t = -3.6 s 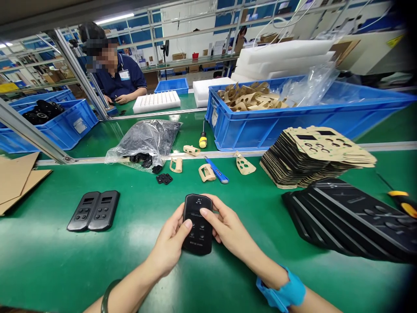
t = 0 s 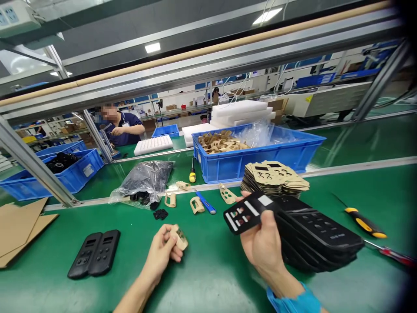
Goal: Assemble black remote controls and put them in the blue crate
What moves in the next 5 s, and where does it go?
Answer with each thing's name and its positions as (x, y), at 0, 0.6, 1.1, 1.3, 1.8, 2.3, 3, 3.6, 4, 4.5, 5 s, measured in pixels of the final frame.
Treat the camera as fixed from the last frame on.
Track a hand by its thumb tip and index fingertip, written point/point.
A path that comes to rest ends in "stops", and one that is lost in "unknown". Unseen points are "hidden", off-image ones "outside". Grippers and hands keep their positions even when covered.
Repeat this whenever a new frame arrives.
black remote control body: (105, 252) (109, 251) (172, 238) (185, 236) (186, 237) (188, 238) (190, 241) (193, 243) (192, 246) (296, 210) (305, 218)
black remote faceplate: (248, 212) (208, 247) (216, 241) (219, 234) (195, 242) (193, 244) (193, 245) (194, 244) (192, 247) (296, 208) (305, 216)
tan backing paper: (180, 238) (185, 204) stops
left hand: (180, 229)/(179, 232) (114, 256)/(108, 244) (182, 237)/(179, 218) (189, 234)/(189, 225) (186, 236)/(189, 232) (186, 237)/(190, 232) (189, 239)/(189, 230) (210, 273)/(193, 226) (196, 249)/(188, 226) (195, 252)/(196, 238) (200, 259)/(203, 249)
right hand: (264, 206)/(245, 193) (209, 237)/(201, 224) (226, 219)/(206, 214) (230, 211)/(210, 218) (201, 230)/(199, 219) (200, 234)/(197, 223) (196, 239)/(197, 224) (197, 239)/(197, 230) (195, 241)/(196, 227) (283, 192)/(275, 186) (273, 186)/(264, 173)

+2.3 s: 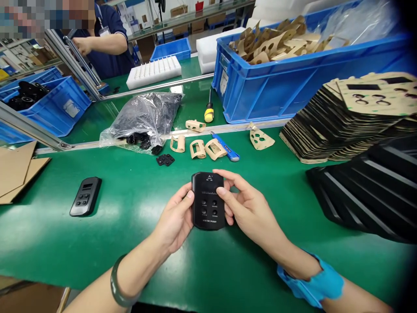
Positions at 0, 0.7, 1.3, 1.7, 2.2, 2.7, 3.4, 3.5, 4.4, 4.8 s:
black remote control body: (207, 202) (208, 201) (210, 201) (206, 202) outside outside stops
black remote faceplate: (209, 201) (208, 201) (209, 199) (204, 200) outside outside stops
black remote faceplate: hidden hidden hidden hidden outside (408, 71) (207, 189) (200, 184) (303, 161) (242, 190)
tan backing paper: hidden hidden hidden hidden hidden (381, 78) hidden hidden (190, 186) (195, 129)
left hand: (198, 191)/(201, 182) (203, 194)/(200, 179) (232, 235)/(207, 176) (212, 206)/(199, 175) (212, 210)/(209, 189) (219, 220)/(219, 201) (185, 193)/(189, 199) (182, 188)/(182, 191) (191, 176)/(184, 180) (153, 174)/(145, 153)
right hand: (219, 187)/(213, 173) (212, 193)/(212, 173) (212, 193)/(212, 180) (210, 195)/(210, 177) outside (404, 108)/(385, 81) (241, 176)/(220, 156) (222, 174)/(212, 151) (355, 156)/(294, 129) (256, 183)/(228, 166)

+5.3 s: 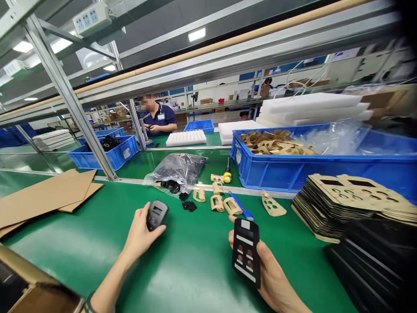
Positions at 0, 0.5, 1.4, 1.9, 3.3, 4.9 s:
black remote control body: (156, 217) (214, 236) (225, 250) (226, 252) (233, 243) hidden
black remote faceplate: (246, 252) (267, 241) (227, 245) (227, 247) (238, 242) hidden
stack of black remote controls: (377, 268) (377, 268) (377, 268) (377, 268) (377, 268) (320, 268)
left hand: (162, 224)/(150, 202) (217, 231)/(213, 221) (217, 238)/(218, 228) (225, 243)/(224, 227) (224, 245)/(230, 234) (314, 263)/(318, 239)
right hand: (258, 237)/(235, 222) (279, 223)/(248, 227) (233, 236)/(232, 224) (230, 239)/(234, 224) (252, 231)/(249, 213) outside/(397, 309)

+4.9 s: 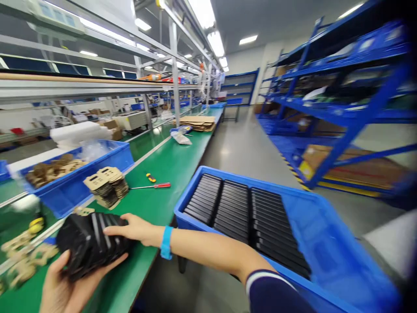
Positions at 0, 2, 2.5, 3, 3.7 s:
stack of black remote controls: (93, 242) hidden hidden (106, 260) (122, 269)
right hand: (104, 236)/(112, 228) (283, 205)/(295, 198) (281, 214)/(285, 207) (281, 190)/(282, 184) (118, 270)/(134, 226)

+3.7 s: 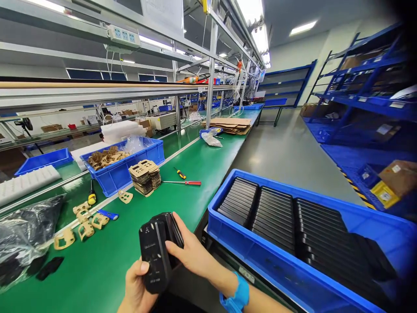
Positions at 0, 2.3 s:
stack of black remote controls: (160, 248) (137, 237)
left hand: (150, 261)/(157, 251) (144, 239)/(142, 232)
right hand: (165, 244)/(173, 213) (269, 228)/(265, 224)

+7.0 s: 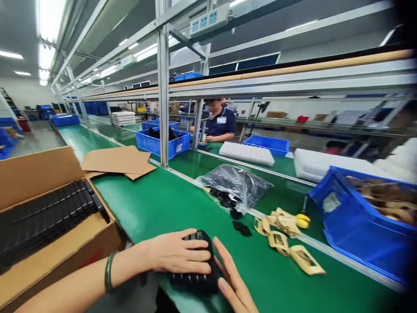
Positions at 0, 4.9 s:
left hand: (190, 267)/(213, 270) outside

